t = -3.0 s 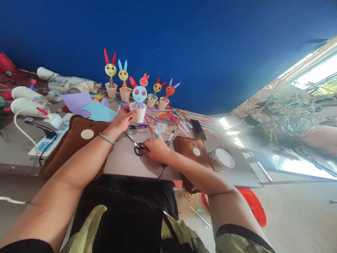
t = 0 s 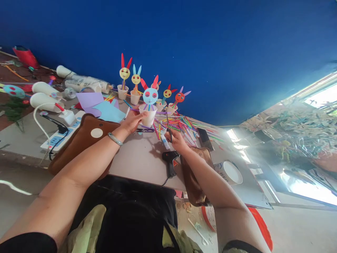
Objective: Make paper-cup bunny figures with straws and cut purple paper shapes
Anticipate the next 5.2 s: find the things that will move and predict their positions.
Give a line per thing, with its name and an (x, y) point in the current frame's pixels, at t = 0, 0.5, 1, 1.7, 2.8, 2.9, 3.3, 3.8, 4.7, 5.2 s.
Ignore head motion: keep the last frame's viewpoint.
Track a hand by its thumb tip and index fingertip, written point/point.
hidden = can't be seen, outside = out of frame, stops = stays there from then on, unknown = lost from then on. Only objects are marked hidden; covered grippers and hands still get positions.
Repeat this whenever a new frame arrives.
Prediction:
paper-cup bunny with light blue face and red ears: (149, 108) (149, 109) (150, 109) (150, 109) (151, 110) (151, 110) (145, 105) (148, 108) (156, 118) (150, 125)
black-handled scissors: (169, 130) (170, 130) (168, 131) (170, 130) (172, 130) (172, 130) (164, 142) (144, 150) stops
left hand: (148, 112)/(148, 106) (149, 112)/(149, 104) (149, 112)/(150, 106) (149, 113)/(150, 107) (150, 113)/(151, 108) (150, 114)/(151, 108) (146, 108)/(146, 101) (148, 112)/(148, 105) (152, 119)/(156, 113) (151, 119)/(149, 118)
right hand: (164, 131)/(169, 137) (166, 133)/(171, 138) (165, 133)/(166, 138) (166, 131)/(168, 136) (169, 131)/(172, 137) (169, 130)/(172, 137) (162, 148)/(168, 145) (148, 150)/(149, 143) (153, 126)/(157, 119) (149, 134)/(151, 123)

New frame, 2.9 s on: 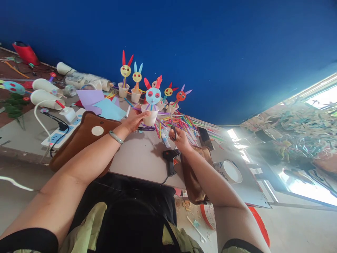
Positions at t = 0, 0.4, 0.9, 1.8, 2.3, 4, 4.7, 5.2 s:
paper-cup bunny with light blue face and red ears: (152, 108) (146, 103) (149, 106) (157, 116) (151, 123) (149, 125) (151, 126) (155, 126)
black-handled scissors: (173, 129) (164, 140) (144, 149) stops
left hand: (151, 112)/(152, 107) (147, 107)/(146, 99) (149, 110)/(149, 103) (153, 118)/(157, 112) (152, 117)/(150, 116) (152, 125)/(147, 120) (150, 125)/(150, 122) (148, 137)/(155, 119)
right hand: (170, 129)/(172, 135) (163, 147)/(169, 144) (149, 148)/(149, 142) (153, 124)/(158, 117) (149, 132)/(152, 121) (149, 134)/(151, 125) (153, 137)/(155, 125) (155, 139)/(158, 126)

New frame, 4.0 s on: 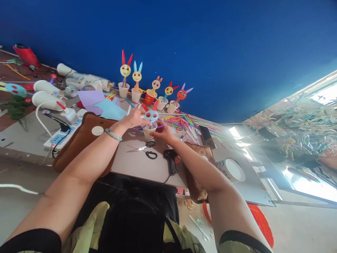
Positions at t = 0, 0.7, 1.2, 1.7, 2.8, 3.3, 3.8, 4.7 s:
left hand: (153, 125)/(148, 120) (151, 125)/(151, 121) (149, 136)/(156, 118) (151, 134)/(155, 123) (146, 128)/(147, 123) (143, 127)/(145, 127) stops
right hand: (150, 134)/(152, 124) (154, 136)/(156, 125) (156, 138)/(159, 125) (152, 133)/(155, 125) (152, 124)/(152, 124) (152, 124)/(152, 124) (151, 128)/(157, 118) (160, 128)/(159, 128)

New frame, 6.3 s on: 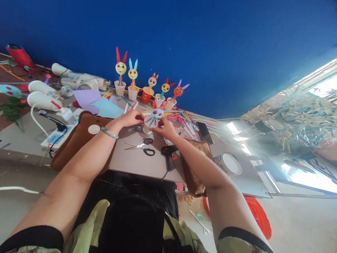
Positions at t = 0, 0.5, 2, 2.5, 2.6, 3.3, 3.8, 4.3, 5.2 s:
paper-cup bunny with light blue face and red ears: (153, 121) (152, 120) (150, 119) (151, 120) (151, 120) (151, 121) (152, 118) (159, 113) (158, 115)
left hand: (144, 124)/(144, 123) (143, 122)/(145, 122) (141, 120)/(142, 120) (140, 123)/(143, 120) (141, 124)/(143, 120) (140, 120)/(143, 117) (146, 123)/(144, 121) (149, 120)/(152, 116) (155, 116)/(152, 118)

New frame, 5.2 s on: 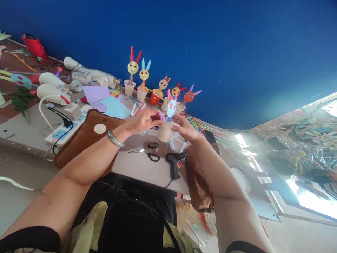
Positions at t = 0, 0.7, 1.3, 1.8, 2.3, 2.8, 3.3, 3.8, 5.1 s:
paper-cup bunny with light blue face and red ears: (168, 121) (170, 119) (169, 118) (161, 107) (153, 101) (157, 106) (164, 115) (162, 118) (163, 118)
black hot glue gun: (174, 162) (174, 162) (174, 162) (174, 162) (174, 162) (179, 159) (188, 139) (177, 131) (175, 131)
white marker with black cap: hidden hidden hidden hidden hidden hidden (140, 156) (128, 158) (128, 158)
left hand: (166, 122)/(161, 123) (163, 117)/(162, 119) (165, 122)/(168, 122) (158, 111)/(160, 110) (153, 104)/(152, 104) (160, 111)/(158, 111) (166, 121)/(162, 120) (166, 125)/(159, 124) (167, 126)/(159, 124)
right hand: (171, 127)/(166, 117) (173, 124)/(167, 111) (173, 123)/(165, 112) (172, 126)/(173, 123) (177, 152)/(182, 152) (182, 170)/(182, 157) (179, 145)/(180, 145) (171, 138)/(170, 137) (169, 136)/(171, 140)

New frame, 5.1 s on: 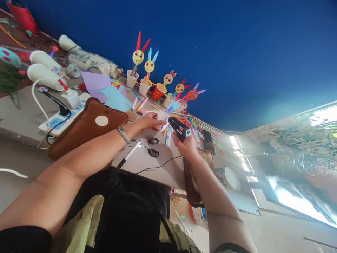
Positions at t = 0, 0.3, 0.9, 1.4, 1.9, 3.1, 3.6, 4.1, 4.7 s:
paper-cup bunny with light blue face and red ears: (166, 115) (167, 115) (167, 115) (167, 110) (173, 117) (177, 118) stops
black hot glue gun: (180, 129) (178, 129) (178, 130) (175, 147) (174, 152) stops
left hand: (171, 123)/(162, 120) (170, 122)/(160, 120) (169, 124)/(162, 120) (167, 116)/(167, 112) (173, 128)/(168, 122) (172, 129)/(169, 121) (173, 131)/(173, 119) (175, 130)/(175, 122) (174, 127)/(169, 123)
right hand: (172, 133)/(173, 137) (172, 134)/(173, 138) (172, 135)/(172, 136) (174, 153)/(179, 148) (170, 141)/(171, 136) (178, 127)/(177, 126) (175, 129)/(177, 127) (174, 128)/(176, 128) (174, 127)/(179, 126)

